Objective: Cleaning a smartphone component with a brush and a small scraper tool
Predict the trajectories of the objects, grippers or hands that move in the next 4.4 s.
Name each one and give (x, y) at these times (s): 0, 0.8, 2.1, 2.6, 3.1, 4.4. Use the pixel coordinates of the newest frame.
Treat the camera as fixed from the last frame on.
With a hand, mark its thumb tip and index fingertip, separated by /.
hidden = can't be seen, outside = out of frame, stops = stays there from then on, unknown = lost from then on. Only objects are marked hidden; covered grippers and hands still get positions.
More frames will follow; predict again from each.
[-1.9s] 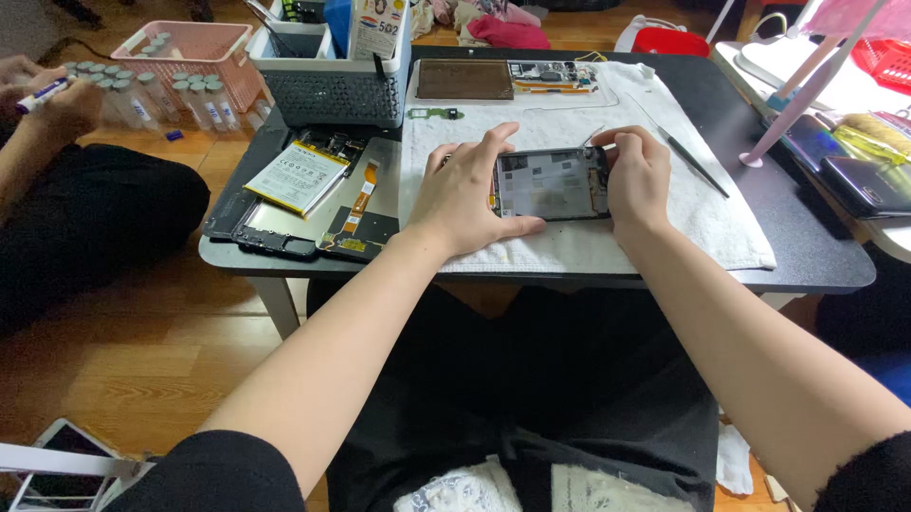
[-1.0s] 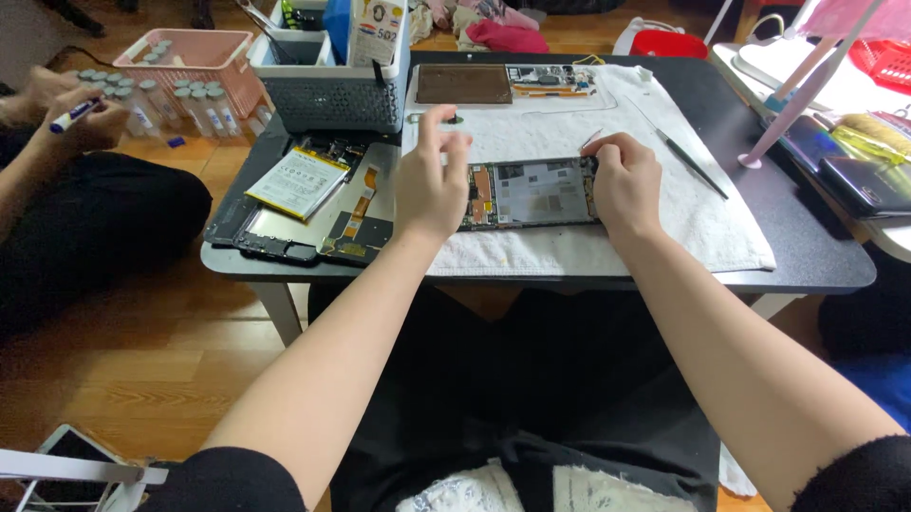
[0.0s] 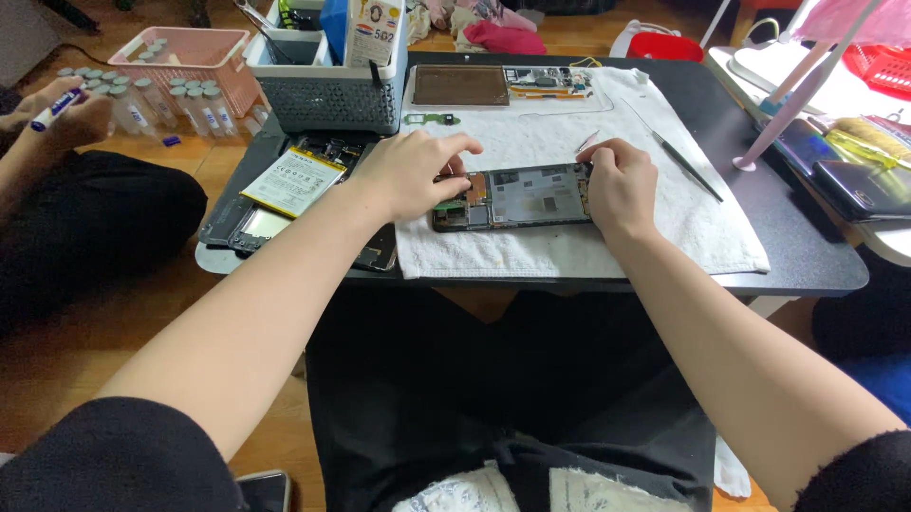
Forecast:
opened smartphone frame: (514, 198) (515, 196) (533, 202) (527, 204) (527, 209) (526, 212)
green and copper circuit board: (464, 192) (468, 156) (512, 137) stops
left hand: (464, 184)/(473, 161) (463, 161)/(461, 166) (530, 191)/(525, 179) (534, 202)/(526, 184) (532, 203)/(528, 184) (531, 210)/(525, 187)

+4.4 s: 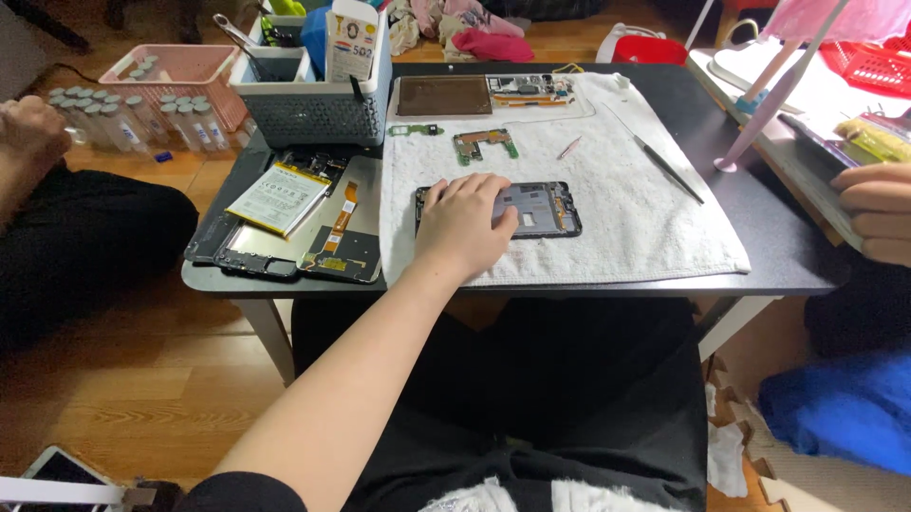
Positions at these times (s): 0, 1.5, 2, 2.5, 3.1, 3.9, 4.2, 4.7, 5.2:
opened smartphone frame: (501, 209) (514, 202) (513, 201) (522, 190) (522, 190) (522, 190) (522, 190) (507, 204) (525, 195)
black-handled paintbrush: hidden hidden hidden hidden (496, 164) (557, 132) (568, 144) (637, 143) (616, 127)
left hand: (514, 208)/(509, 187) (511, 207)/(505, 184) (512, 206)/(507, 182) (532, 188)/(517, 148) (491, 148)/(472, 106) (563, 202)/(564, 91) (538, 228)/(520, 102) (503, 251)/(463, 120) (545, 230)/(514, 123)

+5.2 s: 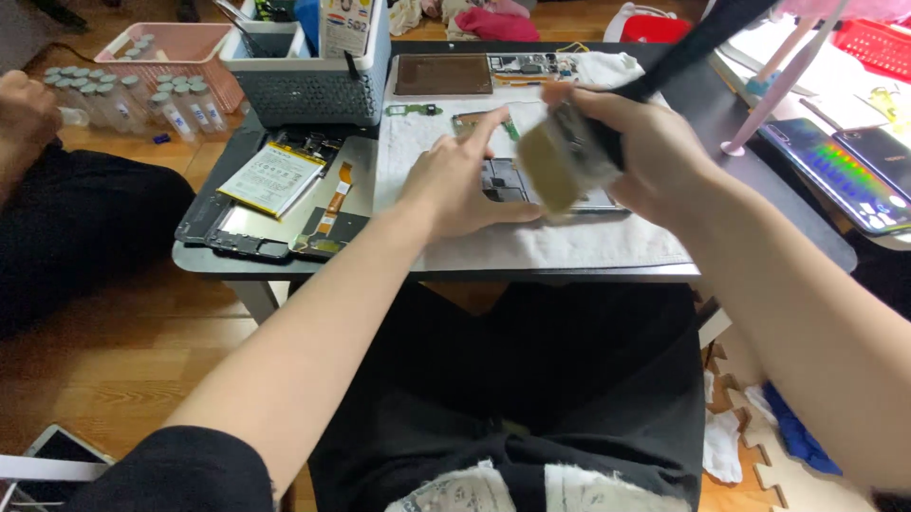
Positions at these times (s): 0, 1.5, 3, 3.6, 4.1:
opened smartphone frame: (517, 185) (552, 194) (540, 202) (546, 190) (562, 187)
black-handled paintbrush: (615, 114) (487, 110) (519, 111) (511, 102) (511, 114)
left hand: (540, 221)/(511, 109) (520, 236)/(475, 168) (525, 241)/(476, 121) (523, 229)/(449, 98) (528, 237)/(474, 124)
right hand: (576, 94)/(551, 91) (464, 135)/(456, 143) (466, 132)/(469, 140) (474, 81)/(474, 120) (459, 137)/(458, 134)

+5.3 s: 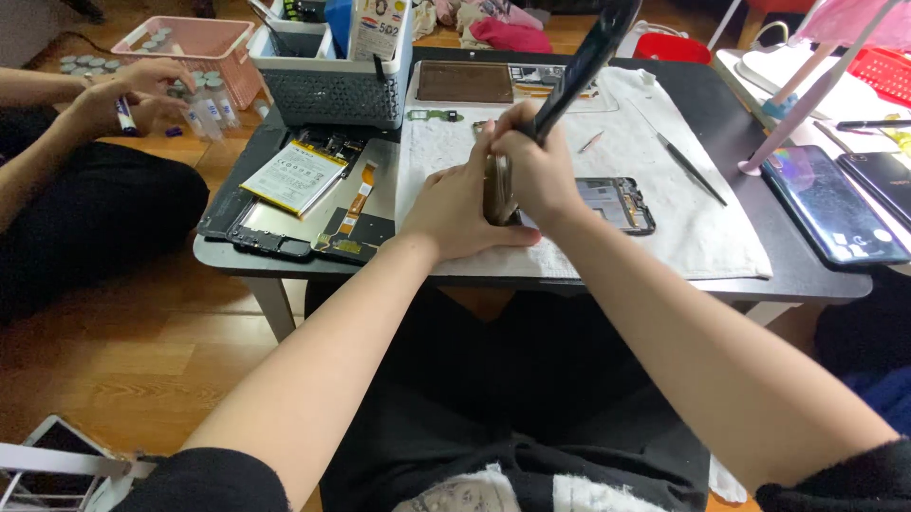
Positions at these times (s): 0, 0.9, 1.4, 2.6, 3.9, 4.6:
opened smartphone frame: (584, 203) (577, 213) (584, 203) (569, 218) (559, 215) (567, 208)
black-handled paintbrush: (541, 125) (542, 128) (546, 128) (562, 124) (529, 124) (566, 88)
left hand: (539, 244)/(488, 129) (539, 242)/(500, 176) (544, 246)/(492, 156) (552, 244)/(509, 178) (536, 245)/(473, 113) (534, 237)/(490, 118)
right hand: (498, 145)/(493, 138) (517, 175)/(509, 170) (498, 145)/(490, 141) (524, 174)/(507, 164) (492, 170)/(482, 159) (522, 103)/(507, 107)

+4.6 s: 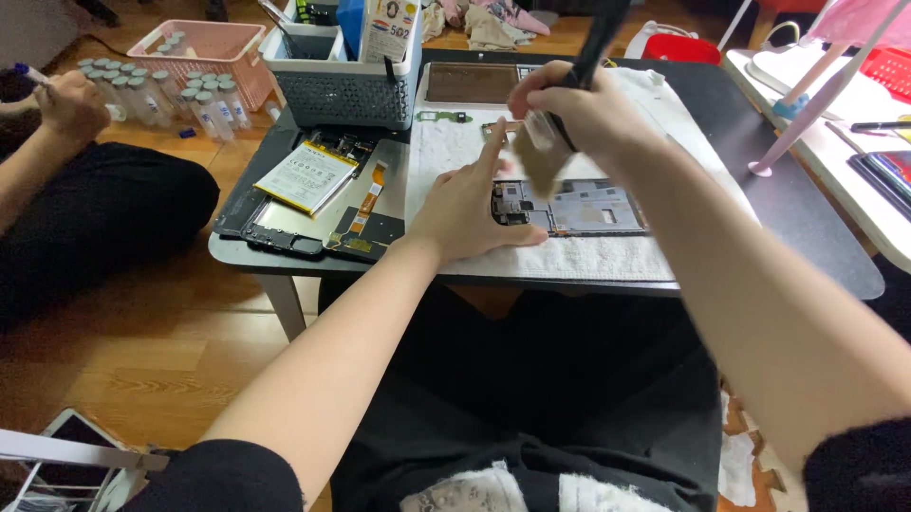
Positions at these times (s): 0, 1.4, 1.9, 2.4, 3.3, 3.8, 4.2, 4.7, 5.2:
opened smartphone frame: (576, 208) (605, 200) (578, 216) (579, 208) (589, 220) (580, 210) (584, 214) (578, 208) (576, 209)
black-handled paintbrush: (576, 88) (551, 130) (557, 127) (586, 94) (587, 132) (611, 119) (600, 133) (633, 104) (635, 131)
left hand: (544, 236)/(500, 118) (548, 246)/(500, 107) (549, 250)/(507, 115) (546, 243)/(510, 122) (549, 243)/(508, 131) (555, 238)/(517, 131) (555, 240)/(518, 152) (551, 236)/(518, 162) (556, 236)/(518, 165)
right hand: (532, 103)/(518, 107) (503, 158)/(492, 142) (522, 174)/(494, 163) (546, 124)/(532, 122) (534, 179)/(514, 177) (567, 134)/(558, 124) (551, 175)/(534, 165) (577, 126)/(561, 105) (571, 171)/(553, 162)

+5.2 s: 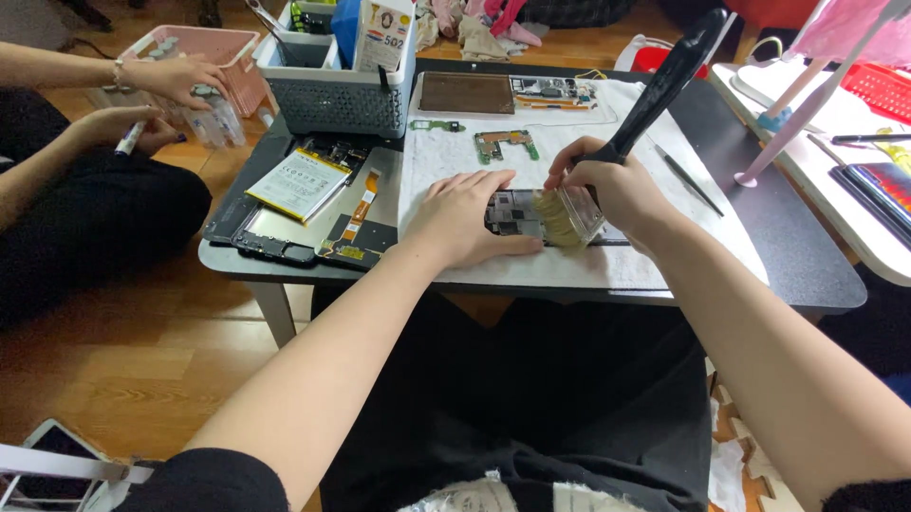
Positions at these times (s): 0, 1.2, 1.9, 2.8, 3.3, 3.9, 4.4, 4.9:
black-handled paintbrush: (623, 142) (632, 147) (639, 130) (654, 119) (636, 140) (644, 143) (667, 133) (678, 146)
right hand: (561, 181)/(544, 172) (574, 189)/(555, 176) (593, 144)/(584, 134) (606, 151)/(587, 148) (589, 180)/(572, 168) (597, 197)/(578, 197) (620, 157)/(606, 149) (634, 181)/(615, 191)

